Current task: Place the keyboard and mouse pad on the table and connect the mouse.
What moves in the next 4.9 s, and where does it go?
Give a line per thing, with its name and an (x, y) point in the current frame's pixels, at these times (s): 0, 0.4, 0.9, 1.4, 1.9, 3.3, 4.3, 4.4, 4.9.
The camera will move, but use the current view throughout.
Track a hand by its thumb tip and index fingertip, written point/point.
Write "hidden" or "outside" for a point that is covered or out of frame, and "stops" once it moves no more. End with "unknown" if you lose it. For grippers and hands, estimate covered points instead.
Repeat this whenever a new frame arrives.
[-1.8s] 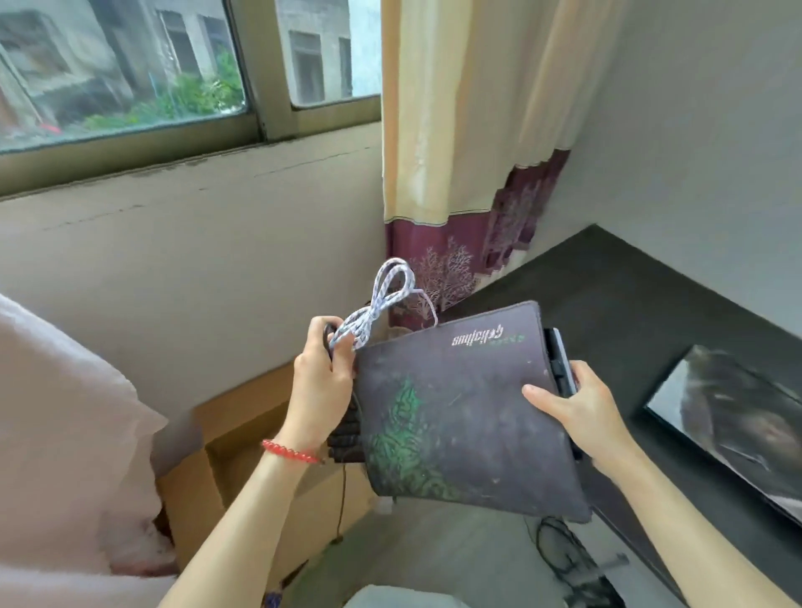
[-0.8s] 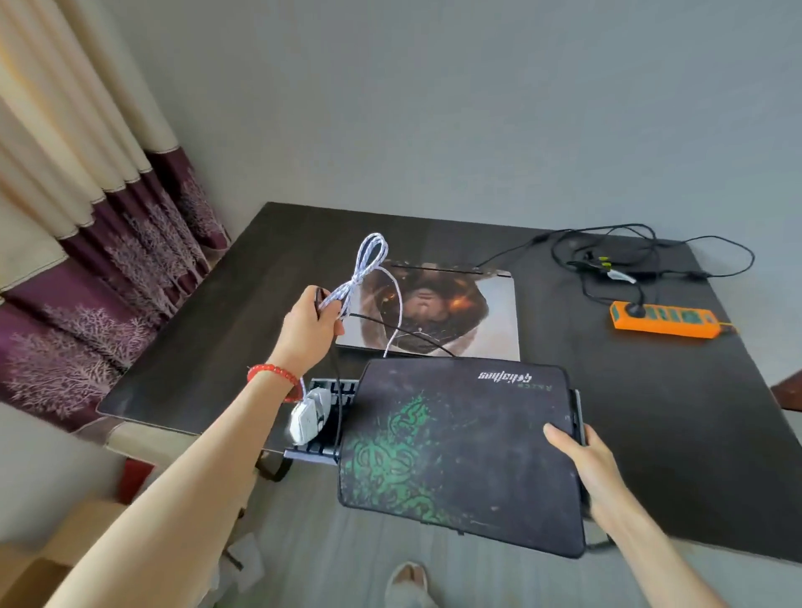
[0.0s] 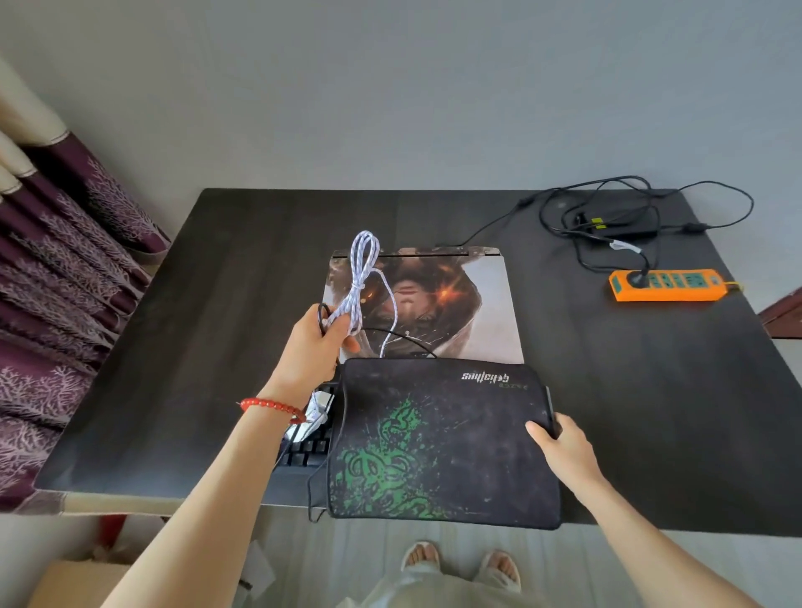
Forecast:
black and green mouse pad: (442, 441) (454, 440) (460, 441) (617, 423) (665, 429) (677, 433) stops
white wired mouse: (311, 415) (345, 420) (377, 416) (405, 412) (458, 415) (510, 429) (576, 355) (584, 355) (716, 364)
left hand: (343, 313)/(344, 325) (378, 319)/(382, 327) (415, 322)/(415, 331) (498, 321)/(483, 316) (551, 345)/(540, 347) (539, 324)/(543, 333) (465, 317)/(439, 274) (446, 313)/(432, 278) (626, 342)/(605, 362)
right hand: (529, 421)/(536, 421) (548, 411)/(559, 406) (555, 415)/(555, 415) (742, 394)/(742, 383) (724, 406)/(740, 378) (553, 412)/(540, 391) (582, 306)/(570, 315) (620, 308)/(607, 318) (787, 312)/(765, 311)

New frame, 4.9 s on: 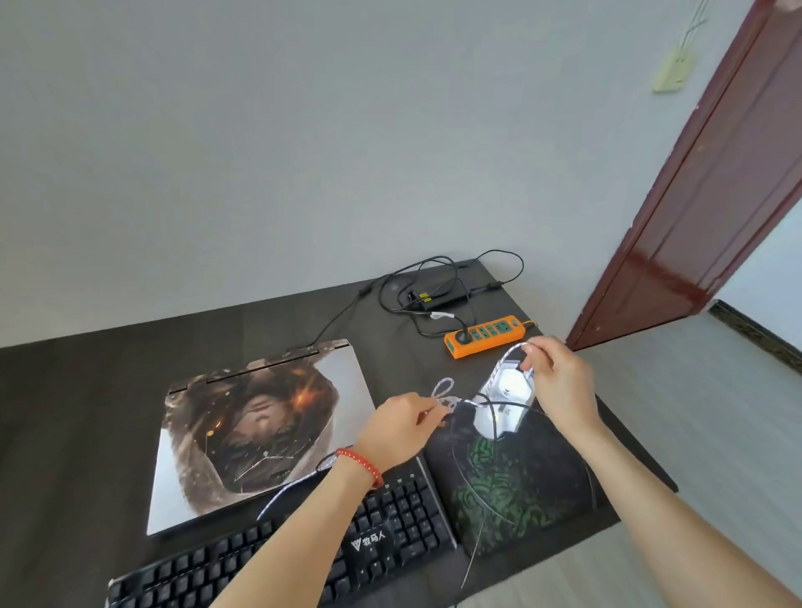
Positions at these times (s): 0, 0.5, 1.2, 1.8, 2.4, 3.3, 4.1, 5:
white wired mouse: (504, 401) (564, 383) (540, 428) (518, 437) stops
left hand: (442, 403)/(435, 424) (514, 394)/(510, 391) (433, 404)/(435, 404) (416, 478)/(417, 477) (406, 437)/(386, 425) (348, 455)/(349, 455) (295, 517)/(277, 499) (379, 473)/(404, 459)
right hand: (531, 347)/(520, 350) (583, 339)/(575, 342) (513, 387)/(504, 394) (449, 423)/(442, 426) (454, 401)/(442, 401) (372, 409)/(373, 431) (329, 467)/(332, 486) (496, 382)/(482, 386)

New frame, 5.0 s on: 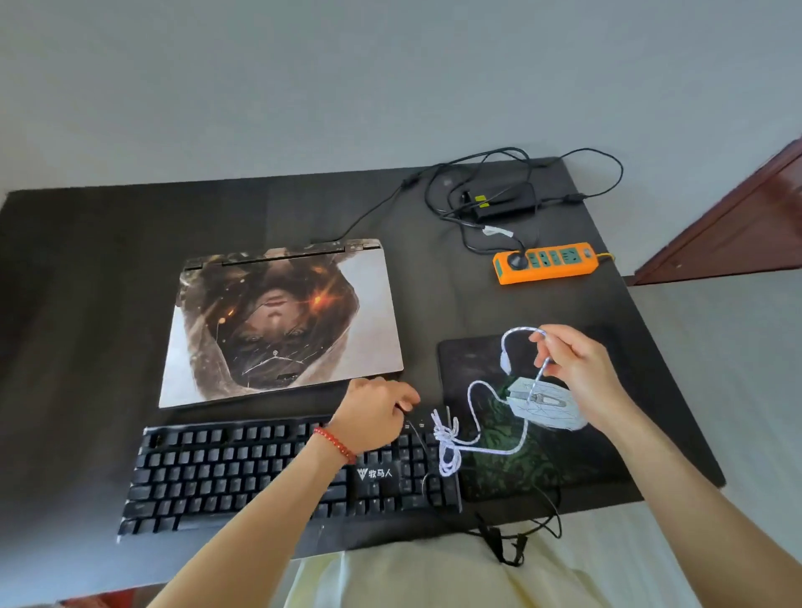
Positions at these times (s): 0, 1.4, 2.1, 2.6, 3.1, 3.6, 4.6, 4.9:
left hand: (386, 406)/(417, 395) (460, 338)/(469, 343) (474, 311)/(481, 327) (454, 314)/(453, 309) (414, 335)/(411, 335) (375, 326)/(367, 306) stops
right hand: (547, 338)/(527, 342) (501, 333)/(492, 317) (570, 270)/(553, 265) (512, 310)/(496, 317) (427, 293)/(411, 296) (413, 315)/(406, 309) (412, 313)/(408, 295) (476, 327)/(466, 314)

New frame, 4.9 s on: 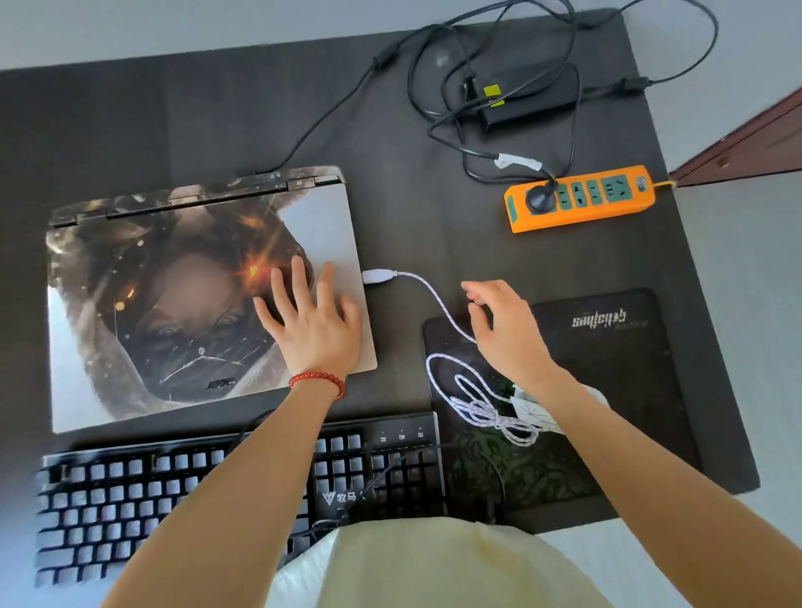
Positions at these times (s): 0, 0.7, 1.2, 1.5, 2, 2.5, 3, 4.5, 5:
white wired mouse: (551, 409) (634, 403) outside (615, 422) (590, 402) (570, 401) (571, 410) stops
left hand: (339, 301)/(326, 275) (507, 432)/(495, 363) (604, 278)/(588, 236) (513, 370)/(525, 330) (549, 292)/(532, 297) (510, 354)/(503, 309) (504, 331)/(505, 302) (507, 308)/(494, 267) (487, 363)/(475, 311)
right hand: (475, 306)/(462, 285) (618, 420)/(658, 381) outside (591, 442)/(631, 393) (561, 422)/(603, 380) (548, 431)/(585, 380) (617, 362)/(620, 326) (619, 301)/(624, 266) (615, 372)/(634, 335)

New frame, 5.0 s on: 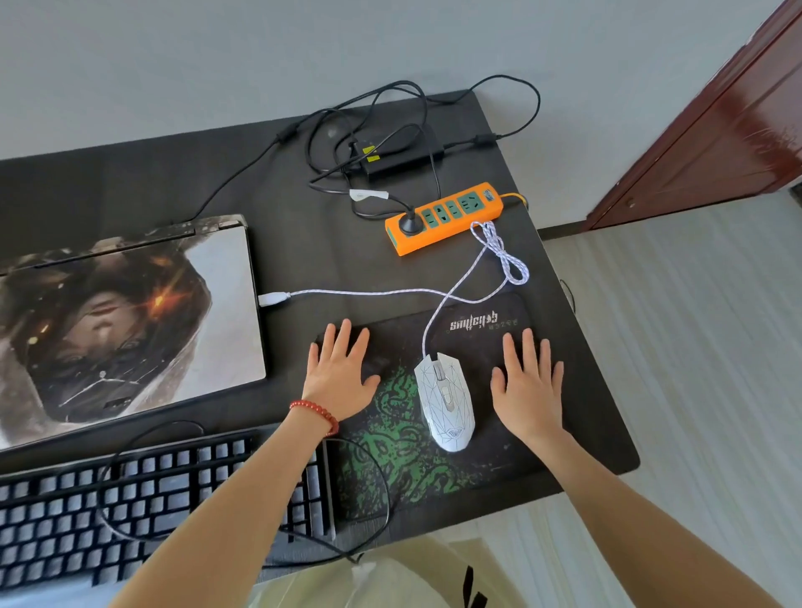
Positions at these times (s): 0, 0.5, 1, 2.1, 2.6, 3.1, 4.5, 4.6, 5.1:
black keyboard with cable: (138, 508) (138, 508) (125, 517) (132, 519) stops
left hand: (375, 370)/(363, 324) (162, 445)/(166, 424) (48, 522)/(18, 488) (239, 541)/(238, 479) (220, 516)/(239, 527) (154, 434)/(192, 412) (50, 102)/(104, 179) outside (91, 310)/(101, 354)
right hand: (495, 368)/(508, 334) (312, 447)/(314, 405) (249, 543)/(207, 474) (330, 544)/(373, 508) (319, 559)/(363, 500) (302, 499)/(310, 489) (450, 394)/(432, 433) (465, 363)/(451, 432) unknown

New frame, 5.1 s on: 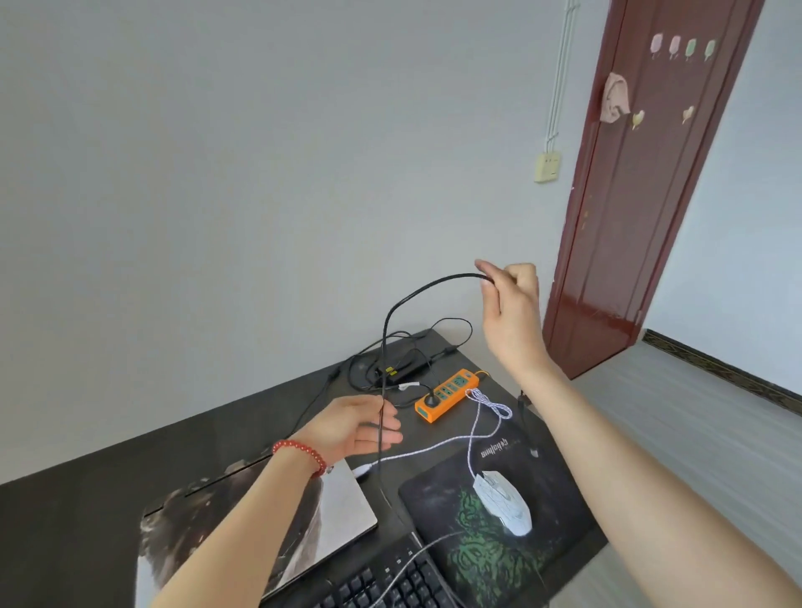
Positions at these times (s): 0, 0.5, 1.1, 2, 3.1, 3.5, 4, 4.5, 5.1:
left hand: (383, 405)/(395, 415) (231, 426)/(265, 452) outside outside outside outside outside (120, 607)/(128, 603) outside
right hand: (488, 283)/(480, 264) (290, 430)/(274, 429) outside/(102, 606) outside (175, 591)/(187, 561) (173, 590)/(186, 561) (168, 592)/(186, 563) (169, 593)/(188, 565) outside

